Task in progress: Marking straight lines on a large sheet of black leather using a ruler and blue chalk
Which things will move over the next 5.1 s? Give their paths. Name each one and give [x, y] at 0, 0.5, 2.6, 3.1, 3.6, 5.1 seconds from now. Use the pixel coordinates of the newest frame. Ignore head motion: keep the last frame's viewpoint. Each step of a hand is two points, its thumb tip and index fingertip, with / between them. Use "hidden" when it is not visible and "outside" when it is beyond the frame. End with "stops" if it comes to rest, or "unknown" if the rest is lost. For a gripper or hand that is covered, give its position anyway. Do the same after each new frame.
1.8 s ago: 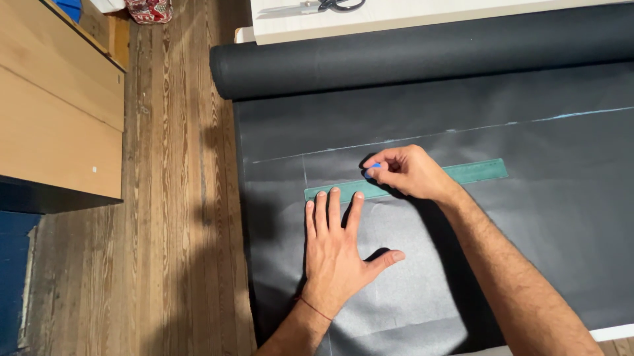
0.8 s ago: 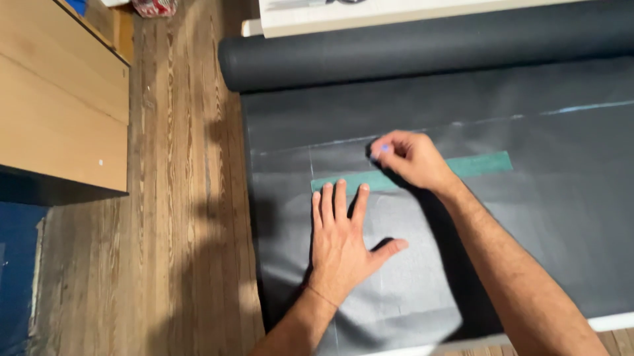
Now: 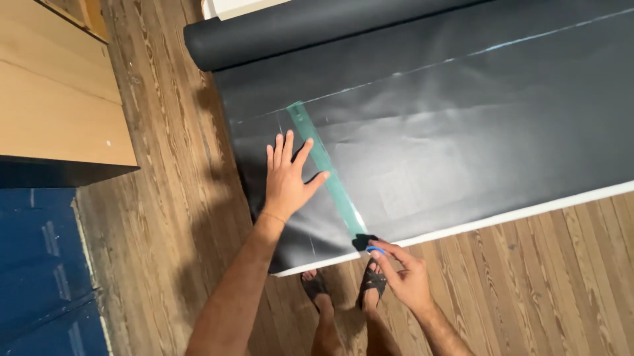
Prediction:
green translucent ruler: [331, 176] [336, 180] [365, 327] [365, 327] [365, 327] [333, 159]
blue tailor's chalk: [374, 249] [440, 309] hidden hidden hidden [370, 103]
right hand: [376, 256]/[373, 246] [440, 312]/[436, 305] unknown

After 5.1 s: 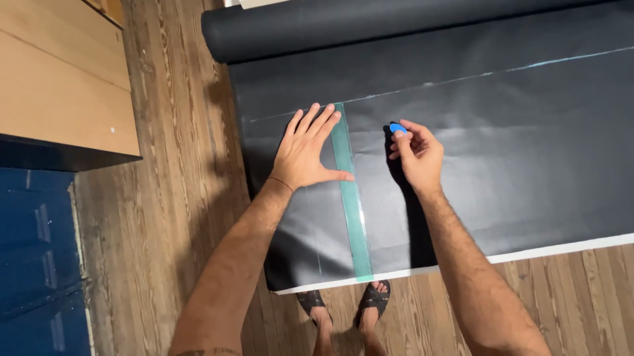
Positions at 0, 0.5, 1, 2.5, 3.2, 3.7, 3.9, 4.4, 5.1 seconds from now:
green translucent ruler: [350, 192] [353, 191] [349, 192] [352, 200] [350, 200] [316, 225] [335, 256] [451, 259] [473, 221]
blue tailor's chalk: [397, 129] [395, 125] [353, 104] [369, 208] [390, 293] outside outside [557, 350] [523, 224]
left hand: [352, 183]/[338, 113] [355, 181]/[342, 111] [354, 182]/[340, 113] [356, 193]/[341, 115] [351, 195]/[336, 117] [317, 222]/[296, 193] [343, 262]/[327, 239] [467, 271]/[421, 246] [466, 282]/[436, 234]
right hand: [398, 133]/[401, 122] [393, 130]/[397, 120] [350, 106]/[352, 97] [366, 215]/[368, 203] [387, 301]/[388, 289] outside outside outside/[549, 347] [522, 228]/[524, 226]

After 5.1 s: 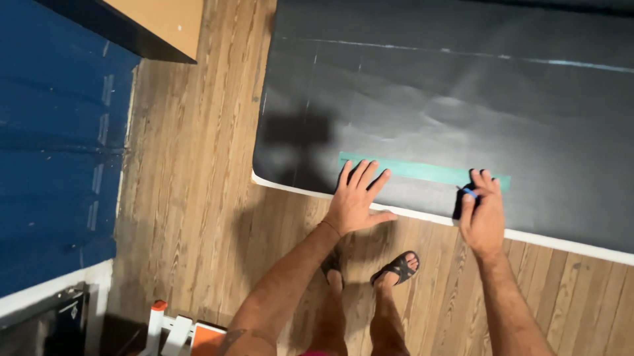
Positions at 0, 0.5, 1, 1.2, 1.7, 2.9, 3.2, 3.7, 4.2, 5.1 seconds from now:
green translucent ruler: [424, 171] [424, 173] [422, 175] [422, 174] [421, 170] [421, 168] [423, 170] [414, 202] stops
blue tailor's chalk: [470, 193] [473, 192] [475, 195] [478, 193] [405, 151] [405, 151] [418, 145] [441, 196] [441, 200] [393, 185]
left hand: [399, 218]/[390, 172] [396, 220]/[389, 173] [395, 219]/[388, 173] [395, 217]/[389, 173] [397, 211]/[393, 169] [395, 210]/[393, 168] [396, 211]/[394, 169] [391, 242]/[384, 202] [387, 240]/[382, 203] [393, 241]/[383, 202]
right hand: [466, 195]/[471, 195] [472, 197]/[478, 186] [473, 198]/[477, 186] [474, 194]/[480, 189] [404, 153]/[404, 144] [396, 152]/[397, 147] [412, 147]/[415, 140] [439, 197]/[444, 190] [440, 201]/[444, 194] [385, 189]/[386, 183]

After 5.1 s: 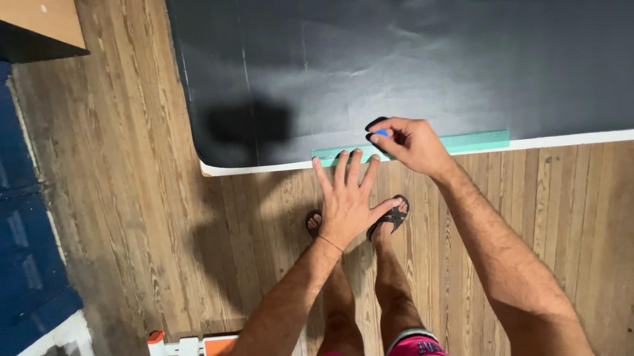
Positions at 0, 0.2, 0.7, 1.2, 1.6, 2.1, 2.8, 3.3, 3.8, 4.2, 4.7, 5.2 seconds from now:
green translucent ruler: [411, 148] [411, 148] [414, 151] [414, 140] [410, 36] [409, 32] [408, 26] [408, 26] [408, 28] [409, 29] outside outside
blue tailor's chalk: [381, 133] [383, 129] [385, 131] [420, 142] [421, 53] [426, 43] [377, 15] [375, 10] [379, 15] [403, 20] outside outside
left hand: [402, 200]/[378, 157] [401, 200]/[378, 157] [403, 201]/[379, 157] [405, 198]/[379, 144] [395, 101]/[371, 47] [392, 103]/[371, 43] [395, 100]/[373, 40] [395, 99]/[372, 40] [395, 100]/[372, 42] [396, 104]/[373, 43] [390, 48]/outside [385, 47]/outside
right hand: [374, 142]/[372, 134] [373, 137]/[372, 130] [372, 138]/[372, 131] [413, 138]/[419, 136] [419, 55]/[425, 53] [423, 41]/[428, 42] [375, 18]/[371, 5] [369, 20]/[366, 11] [369, 21]/[368, 11] [400, 24]/[406, 13] outside outside

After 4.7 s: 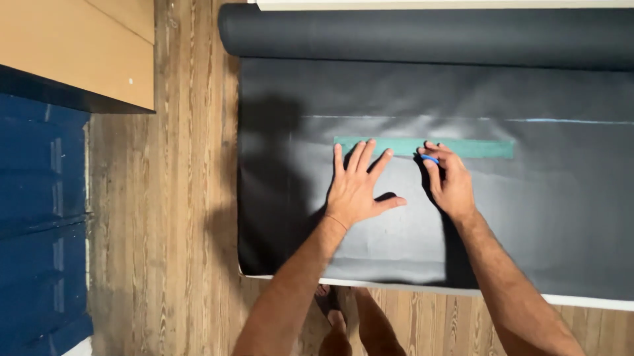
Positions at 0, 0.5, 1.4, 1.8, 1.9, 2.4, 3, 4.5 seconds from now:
green translucent ruler: [423, 147] [421, 143] [422, 143] [421, 142] [419, 143] [413, 156] [379, 194] [377, 210]
blue tailor's chalk: [430, 158] [427, 156] [399, 127] [402, 122] [400, 128] [450, 153] [460, 247] [394, 126]
left hand: [406, 205]/[391, 152] [402, 205]/[388, 149] [404, 202]/[391, 149] [404, 201]/[391, 148] [404, 200]/[391, 148] [393, 201]/[382, 159] [381, 214]/[380, 152] [375, 217]/[380, 153]
right hand: [424, 160]/[429, 158] [423, 156]/[427, 154] [392, 129]/[393, 123] [391, 127]/[392, 120] [391, 129]/[392, 122] [448, 157]/[455, 151] [458, 244]/[459, 237] [397, 127]/[398, 122]

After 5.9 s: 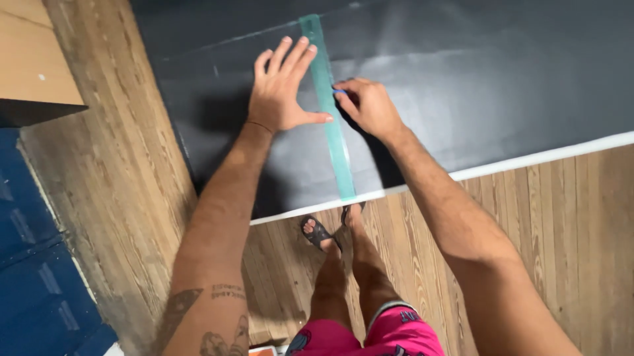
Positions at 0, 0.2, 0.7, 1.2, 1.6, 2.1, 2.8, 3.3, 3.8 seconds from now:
blue tailor's chalk: [340, 92] [365, 72] [335, 65] [333, 67] [341, 107] [332, 71] [340, 99] [347, 86] [347, 117]
left hand: [334, 119]/[312, 47] [331, 120]/[312, 46] [332, 119]/[312, 44] [334, 120]/[313, 45] [331, 120]/[311, 44] [331, 119]/[310, 44] [331, 118]/[310, 44] [329, 118]/[308, 43] [322, 113]/[303, 38]
right hand: [338, 93]/[334, 86] [369, 72]/[362, 65] [334, 65]/[332, 58] [333, 70]/[333, 70] [341, 105]/[341, 109] [333, 68]/[333, 69] [338, 97]/[341, 100] [351, 82]/[347, 79] [349, 107]/[351, 106]

